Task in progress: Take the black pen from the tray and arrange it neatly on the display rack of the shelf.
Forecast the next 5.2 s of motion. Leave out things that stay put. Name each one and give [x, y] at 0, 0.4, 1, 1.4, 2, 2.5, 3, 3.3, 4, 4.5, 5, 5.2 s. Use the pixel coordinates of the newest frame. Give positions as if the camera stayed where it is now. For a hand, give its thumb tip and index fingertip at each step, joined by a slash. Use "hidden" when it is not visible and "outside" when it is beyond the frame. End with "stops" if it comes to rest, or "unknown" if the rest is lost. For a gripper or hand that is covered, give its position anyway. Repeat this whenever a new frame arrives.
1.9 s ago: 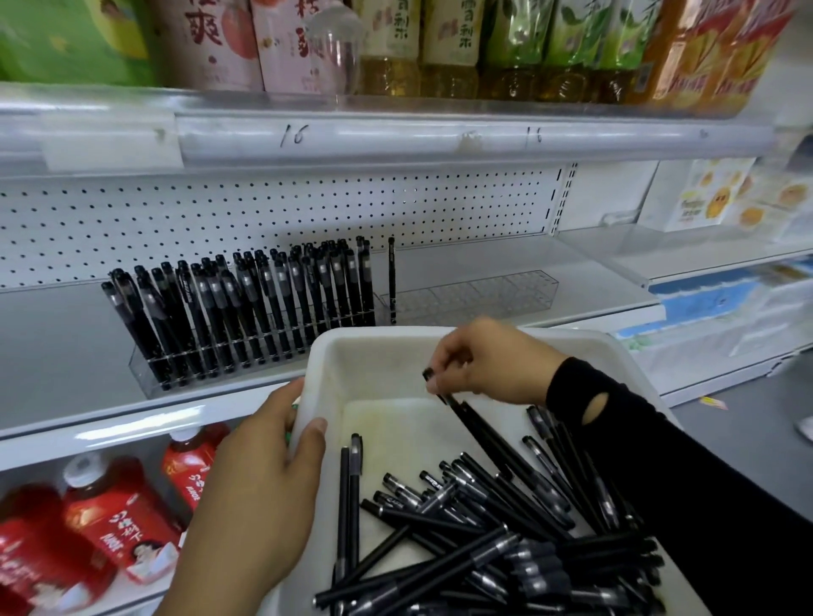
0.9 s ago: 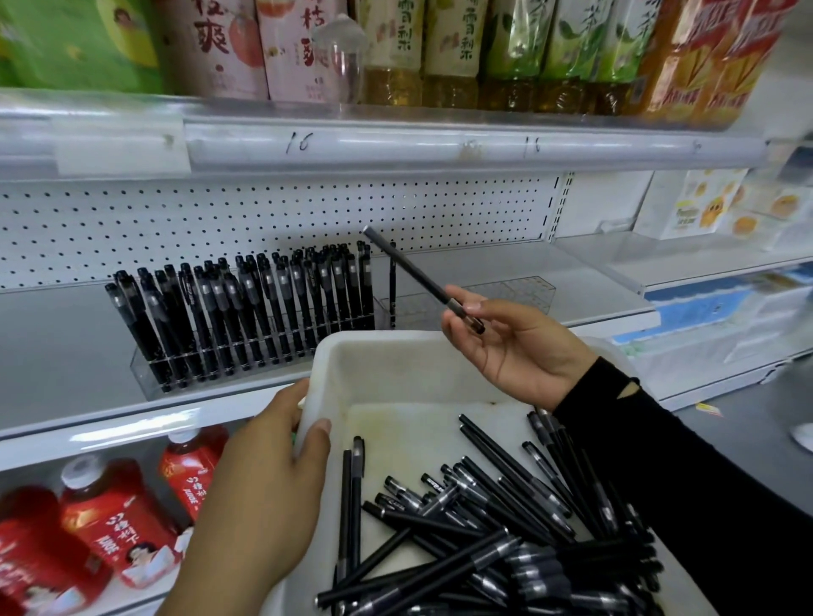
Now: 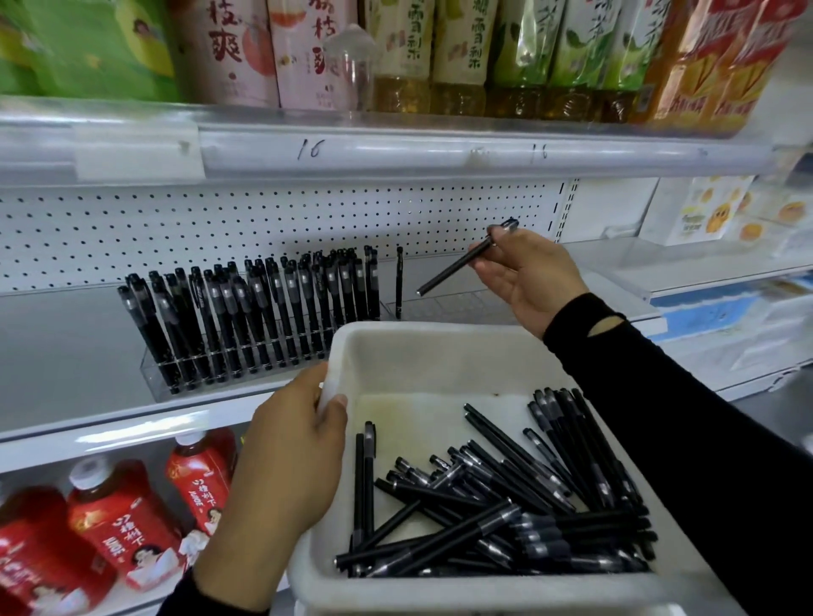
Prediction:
white plastic tray: [495, 464] [499, 466] [500, 464] [500, 466] [508, 471] [510, 470] [502, 466] [503, 465] [493, 461] [499, 464] [511, 468] [517, 474]
black pen: [467, 257] [430, 258] [410, 288] stops
black pen: [514, 447] [514, 447] [514, 447] [514, 447] [524, 452] [459, 333] [441, 323] [453, 245] [419, 278] [418, 286] stops
left hand: [340, 393]/[355, 363] [348, 393]/[359, 355] [351, 393]/[365, 356] [350, 393]/[363, 355] [351, 393]/[360, 353] [351, 394]/[360, 356] [351, 392]/[356, 355] [354, 393]/[365, 355] [351, 392]/[366, 357] [356, 394]/[367, 360] stops
right hand: [491, 234]/[487, 235] [444, 248]/[434, 234] [408, 268]/[413, 271] [435, 278]/[448, 292] [486, 441]/[507, 424] [476, 339]/[465, 330] [450, 333]/[439, 329] [446, 263]/[444, 257] [421, 295]/[436, 300] [417, 287]/[429, 280] [491, 433]/[512, 428] [508, 469]/[529, 455]

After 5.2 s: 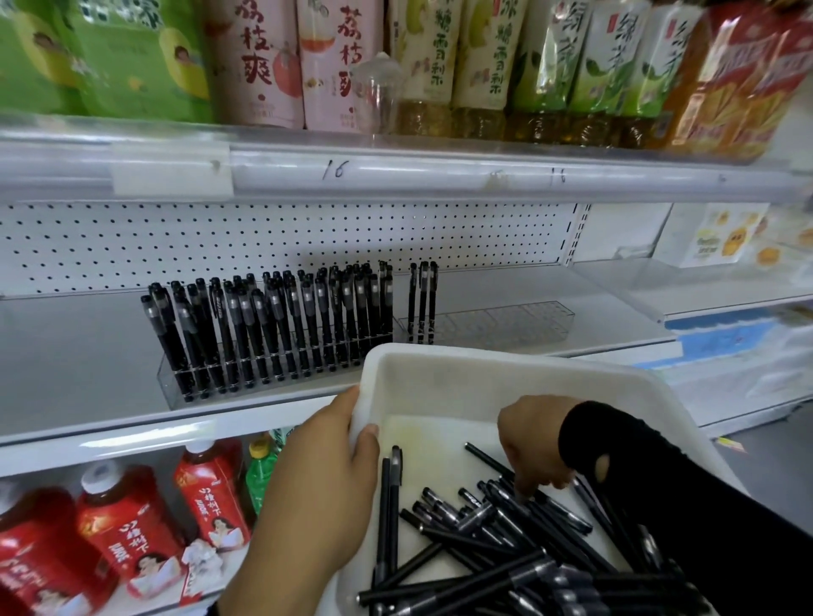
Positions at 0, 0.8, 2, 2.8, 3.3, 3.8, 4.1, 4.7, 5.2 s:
white plastic tray: [531, 500] [526, 501] [515, 484] [538, 504] [536, 503] [535, 499] [533, 502] [541, 484] [534, 480]
black pen: [527, 488] [482, 387] [446, 300] stops
black pen: hidden [545, 507] [545, 507] [556, 511] [502, 446] [435, 433] [448, 373] [486, 270] [456, 301]
left hand: [372, 412]/[386, 376] [371, 411]/[379, 377] [374, 414]/[388, 379] [375, 417]/[384, 385] [374, 417]/[381, 378] [374, 416]/[384, 385] [373, 417]/[384, 383] [386, 401]/[400, 377] [387, 401]/[399, 373]
right hand: [519, 492]/[542, 480] [487, 386]/[471, 385] [438, 310]/[456, 319] [510, 491]/[511, 463] [449, 406]/[462, 405] [426, 441]/[421, 429] [443, 372]/[434, 358] [483, 269]/[482, 265] [453, 295]/[462, 308]

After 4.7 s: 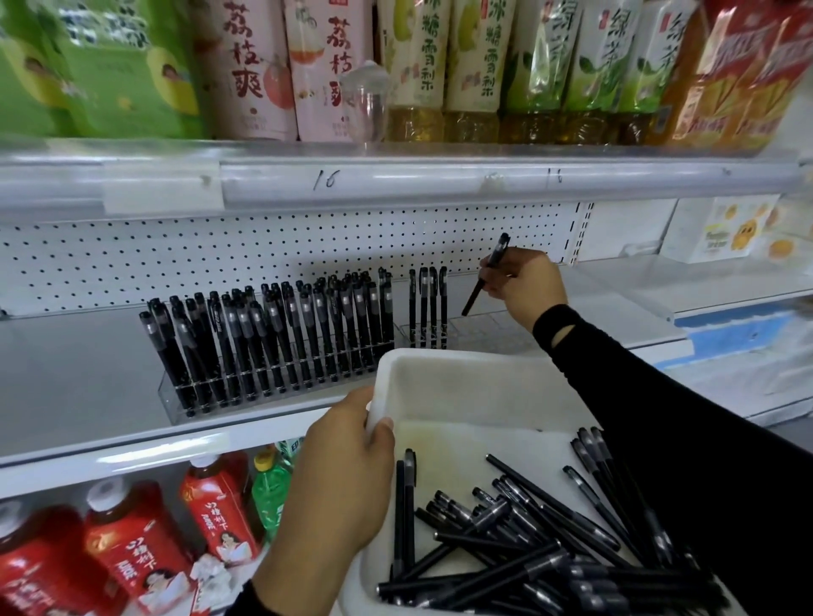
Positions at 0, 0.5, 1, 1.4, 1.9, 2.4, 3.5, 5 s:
black pen: [485, 274] [458, 306] stops
black pen: [551, 500] [551, 500] [551, 500] [558, 501] [468, 397] [534, 286] [466, 323] [469, 302]
right hand: [483, 272]/[482, 269] [455, 300]/[464, 313] [472, 356]/[493, 367] [500, 468]/[528, 465] [510, 413]/[504, 400] [500, 313]/[493, 313] [464, 305]/[459, 287] [473, 305]/[475, 307]

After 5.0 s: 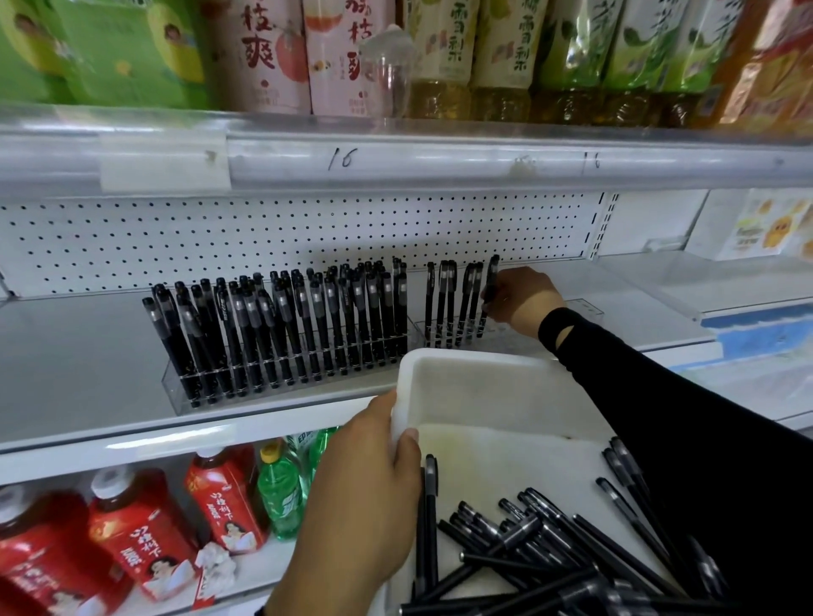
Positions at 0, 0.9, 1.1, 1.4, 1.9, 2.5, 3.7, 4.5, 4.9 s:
white plastic tray: [567, 508] [590, 519] [591, 521] [593, 518] [587, 515] [570, 505] [604, 525] [610, 536] [603, 532]
black pen: [431, 522] [431, 522] [431, 522] [432, 523] [510, 322] [505, 290] [498, 300] stops
black pen: hidden hidden hidden hidden hidden hidden [653, 582] [606, 504] [521, 410]
right hand: [491, 299]/[493, 301] [474, 451]/[507, 454] [423, 494]/[470, 496] [412, 503]/[449, 504] [520, 287]/[521, 296] [507, 276]/[511, 279] [579, 551]/[595, 530] [541, 426]/[544, 430] [553, 393]/[545, 394]

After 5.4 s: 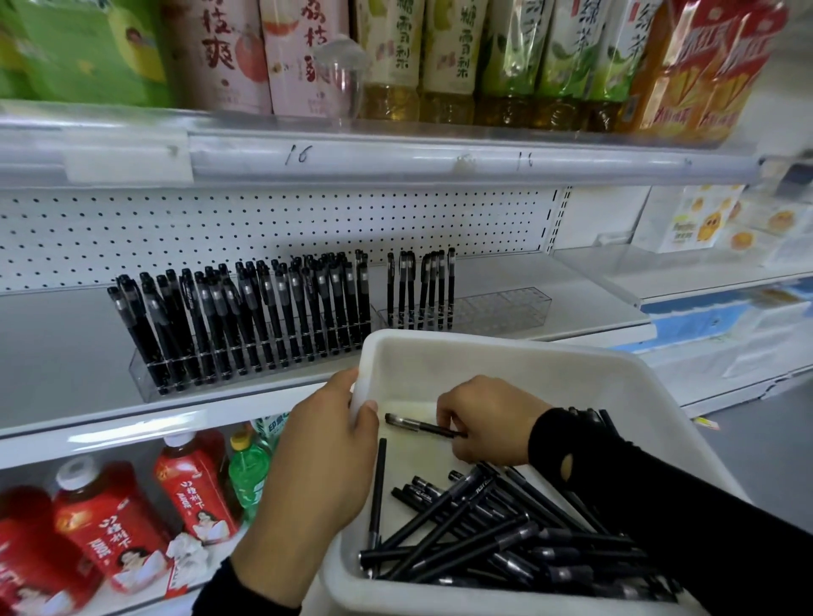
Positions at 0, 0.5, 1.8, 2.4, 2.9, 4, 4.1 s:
white plastic tray: [531, 475] [534, 465] [516, 459] [543, 466] [496, 443] [509, 463] [510, 464]
black pen: [438, 429] [504, 253] [463, 288] stops
black pen: hidden hidden hidden hidden [574, 444] [481, 331] [500, 322]
left hand: [371, 393]/[378, 364] [375, 388]/[389, 364] [377, 387]/[394, 366] [388, 378]/[402, 356] [354, 377]/[360, 362] [352, 387]/[361, 357] [353, 386]/[362, 356]
right hand: [451, 440]/[443, 430] [492, 268]/[493, 261] [461, 293]/[477, 287] [544, 408]/[556, 398] [553, 436]/[558, 407] [490, 338]/[478, 324] [488, 327]/[479, 330]

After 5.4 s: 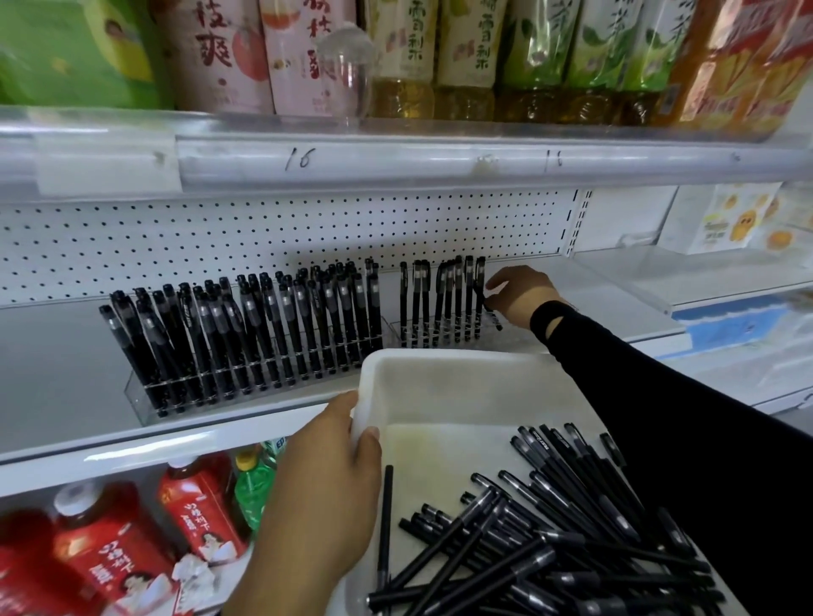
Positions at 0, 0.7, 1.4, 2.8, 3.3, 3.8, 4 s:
black pen: [488, 309] [489, 314] [495, 289] [499, 300] stops
right hand: [490, 294]/[491, 294] [482, 290]/[488, 304] [492, 301]/[503, 312] [502, 310]/[511, 308] [503, 366]/[514, 369] [540, 474]/[564, 464] [516, 447]/[542, 443]

